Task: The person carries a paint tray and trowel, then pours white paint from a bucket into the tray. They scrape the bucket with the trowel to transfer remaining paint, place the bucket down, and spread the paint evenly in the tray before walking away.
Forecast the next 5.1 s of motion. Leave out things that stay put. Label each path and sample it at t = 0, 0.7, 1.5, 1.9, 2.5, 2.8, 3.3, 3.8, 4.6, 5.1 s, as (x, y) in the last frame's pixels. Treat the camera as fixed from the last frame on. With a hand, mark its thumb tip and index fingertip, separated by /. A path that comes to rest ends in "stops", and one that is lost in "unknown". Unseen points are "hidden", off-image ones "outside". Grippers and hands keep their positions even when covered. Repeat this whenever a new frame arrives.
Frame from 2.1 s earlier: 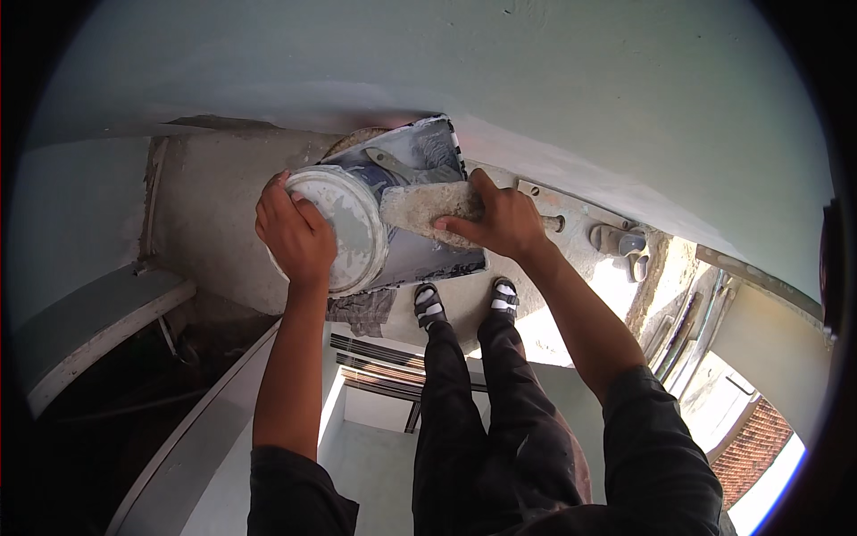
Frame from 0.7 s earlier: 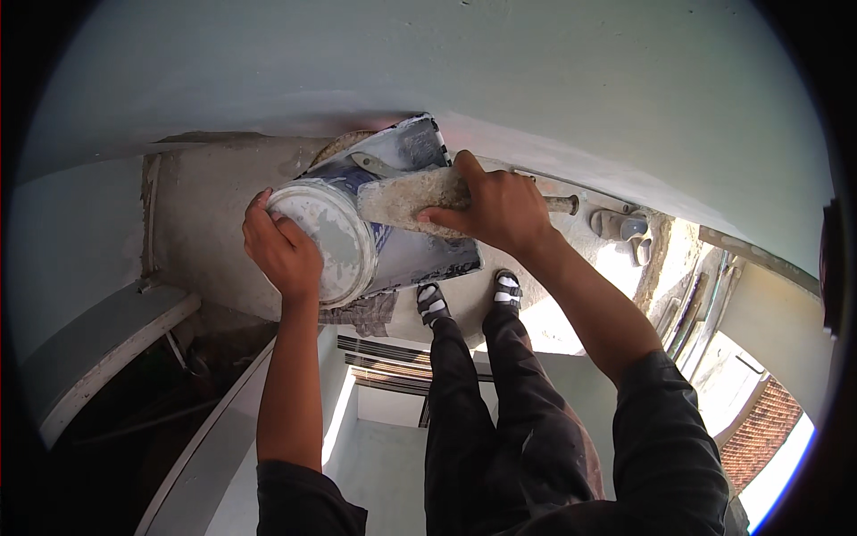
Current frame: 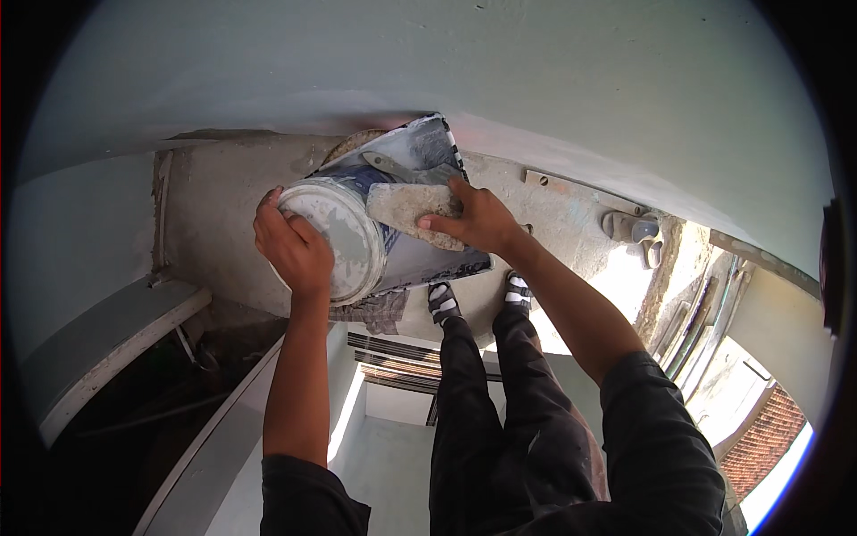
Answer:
blue paint bucket with white lid: (337, 230) (338, 234) (356, 241) (354, 242) (335, 238) (334, 240) (336, 239) (339, 240) (356, 236) (348, 238)
cement-crusted metal trowel: (431, 214) (452, 244) (431, 201) (458, 284) (444, 285) (442, 252) (450, 248) (451, 271) (462, 268) (447, 239)
left hand: (287, 214)/(279, 189) (365, 291)/(338, 236) (389, 271)/(332, 241) (306, 233)/(267, 201) (259, 209)/(269, 208) (257, 230)/(272, 228) (261, 242)/(275, 230) (261, 243)/(277, 229) (276, 236)/(289, 224) (288, 273)/(297, 250)
right hand: (421, 226)/(450, 198) (441, 259)/(483, 223) (422, 218)/(470, 183) (451, 300)/(490, 273) (436, 299)/(474, 274) (437, 271)/(477, 241) (446, 266)/(486, 229) (446, 289)/(485, 250) (457, 286)/(492, 266) (441, 250)/(480, 239)

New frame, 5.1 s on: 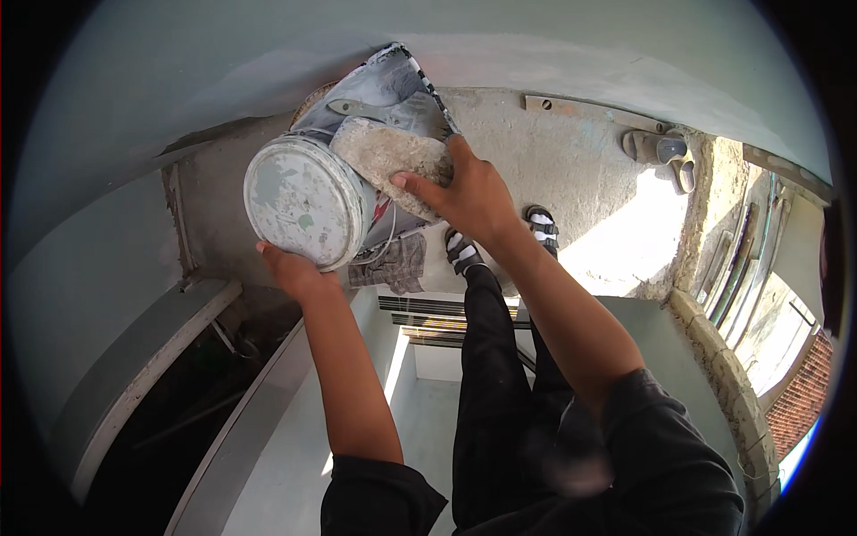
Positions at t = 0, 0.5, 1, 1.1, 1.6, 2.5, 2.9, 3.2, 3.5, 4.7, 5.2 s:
cement-crusted metal trowel: (408, 172) (434, 197) (440, 201) (442, 201) (447, 203) (436, 205) (440, 194) (435, 202) (449, 201) (457, 234) (456, 232)
left hand: (261, 243)/(274, 219) (266, 251)/(278, 222) (262, 247)/(257, 232) (260, 242)/(249, 227) (261, 234)/(249, 217) (277, 215)/(262, 187) stops
right hand: (399, 184)/(453, 166) (428, 217)/(478, 179) (433, 221)/(482, 180) (435, 220)/(485, 178) (438, 222)/(487, 177) (428, 223)/(471, 192) (430, 213)/(477, 179) (426, 220)/(470, 198) (445, 252)/(469, 186) (458, 251)/(478, 276) (460, 249)/(484, 276)

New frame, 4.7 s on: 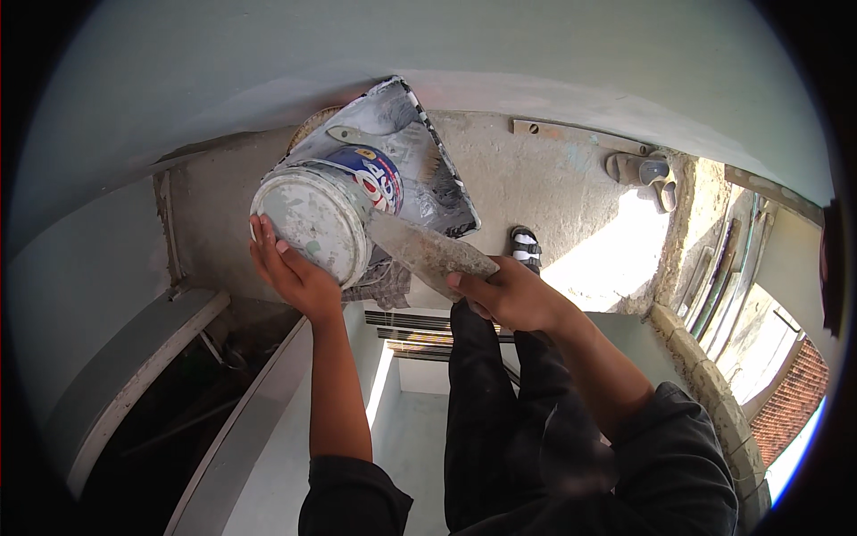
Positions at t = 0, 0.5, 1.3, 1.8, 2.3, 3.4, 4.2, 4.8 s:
blue paint bucket with white lid: (325, 212) (326, 214) (325, 211) (332, 206) (341, 207) (304, 182) (294, 168) (282, 166)
cement-crusted metal trowel: (449, 264) (448, 262) (438, 228) (387, 251) (477, 226) (456, 231) (373, 255) (354, 239)
left hand: (278, 243)/(266, 217) (279, 244)/(268, 217) (280, 243)/(269, 216) (288, 239)/(276, 210) (391, 262)/(341, 215) (260, 207)/(234, 189) (285, 193)/(242, 168) (289, 185)/(249, 149)
right hand: (449, 280)/(467, 301) (451, 278)/(473, 301) (432, 237)/(459, 229) (383, 258)/(414, 279) (479, 249)/(483, 255) (466, 256)/(495, 213) (398, 297)/(408, 228) (376, 281)/(376, 203)

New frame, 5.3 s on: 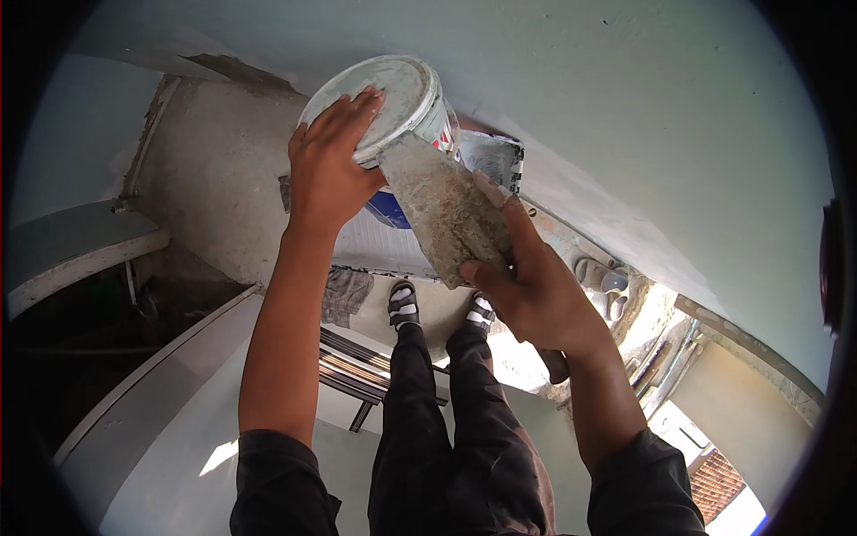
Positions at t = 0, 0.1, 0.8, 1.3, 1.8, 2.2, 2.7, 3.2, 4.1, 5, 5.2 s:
blue paint bucket with white lid: (384, 137) (386, 135) (383, 133) (404, 141) (404, 169) (410, 197) stops
cement-crusted metal trowel: (459, 226) (467, 224) (464, 217) (450, 174) (531, 241) (524, 222) (514, 216) (543, 226) (536, 223) (547, 231) (540, 223)
left hand: (392, 158)/(382, 98) (397, 159)/(386, 97) (403, 164)/(393, 94) (431, 176)/(411, 118) (437, 243)/(419, 175) (430, 216)/(426, 184) (441, 119)/(423, 123) (439, 123)/(419, 121) (438, 121)/(420, 121) (438, 114)/(416, 120) (435, 114)/(416, 120)
right hand: (473, 269)/(492, 197) (485, 261)/(495, 184) (480, 254)/(489, 182) (459, 219)/(481, 163) (529, 273)/(551, 219) (510, 238)/(538, 212) (508, 233)/(532, 209) (537, 246)/(555, 219) (530, 242)/(550, 217) (543, 250)/(561, 220) (535, 246)/(553, 216)

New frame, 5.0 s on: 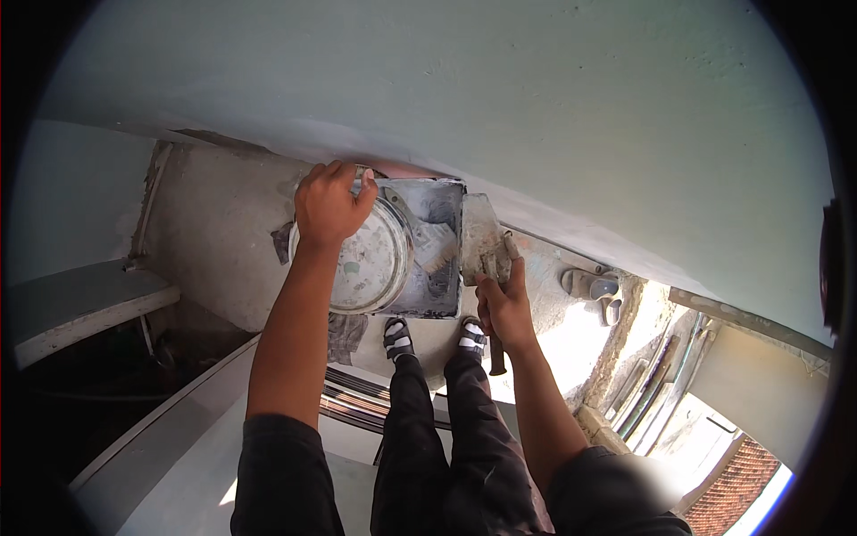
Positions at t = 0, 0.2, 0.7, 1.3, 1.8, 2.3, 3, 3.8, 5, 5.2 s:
blue paint bucket with white lid: (352, 251) (351, 251) (350, 253) (354, 252) (346, 253) (350, 212) stops
cement-crusted metal trowel: (486, 260) (476, 254) (434, 225) (446, 239) (434, 260) (450, 246) (426, 298) (407, 298) (397, 297) (397, 296)
left hand: (366, 176)/(350, 184) (365, 177)/(350, 185) (365, 175)/(351, 184) (318, 245)/(300, 233) (354, 310)/(347, 265) (357, 231)/(295, 203) (352, 240)/(356, 252) (355, 246)/(357, 255) (320, 285)/(343, 277) (329, 387)/(348, 362)
right hand: (482, 279)/(502, 246) (470, 277)/(492, 244) (408, 240)/(458, 219) (424, 259)/(468, 236) (418, 281)/(459, 250) (436, 264)/(462, 238) (421, 327)/(452, 282) (399, 325)/(434, 291) (384, 327)/(420, 298) (387, 324)/(421, 290)

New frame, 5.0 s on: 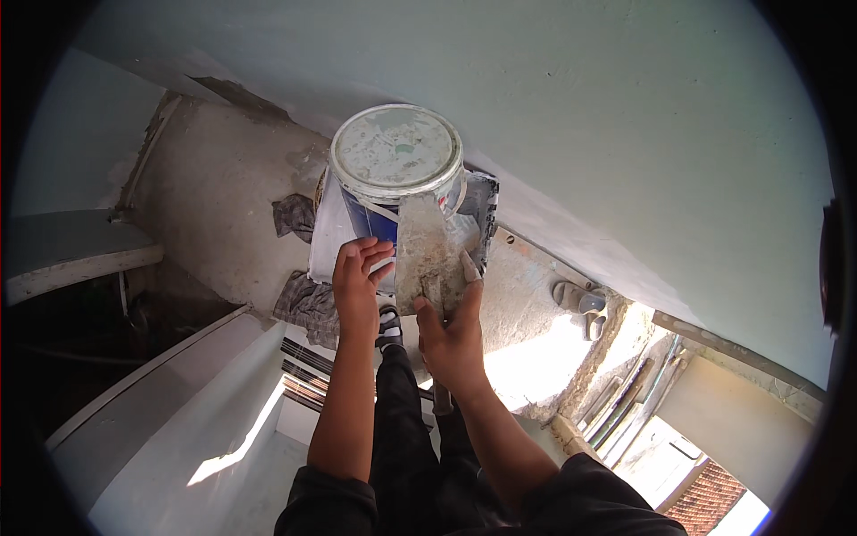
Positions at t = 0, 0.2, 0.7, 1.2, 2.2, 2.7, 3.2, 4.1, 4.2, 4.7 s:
blue paint bucket with white lid: (396, 176) (396, 176) (396, 176) (395, 176) (394, 174) (393, 172) (387, 222) stops
cement-crusted metal trowel: (433, 275) (433, 273) (434, 273) (438, 271) (434, 272) (417, 280) (415, 281) (477, 279) (481, 284) (498, 291)
left hand: (349, 253)/(370, 249) (338, 365)/(359, 340) (300, 261)/(302, 234) (317, 143)/(321, 131) (362, 181)/(336, 160) (352, 177)/(336, 151) (295, 322)/(315, 285) (351, 304)/(324, 275) (384, 295)/(366, 264) (392, 286)/(389, 280)
right hand: (418, 303)/(452, 280) (420, 300)/(456, 271) (426, 298)/(459, 269) (429, 299)/(467, 261) (425, 300)/(462, 268) (405, 306)/(444, 279) (401, 306)/(447, 274) (463, 300)/(498, 275) (467, 305)/(502, 279) (484, 312)/(520, 286)

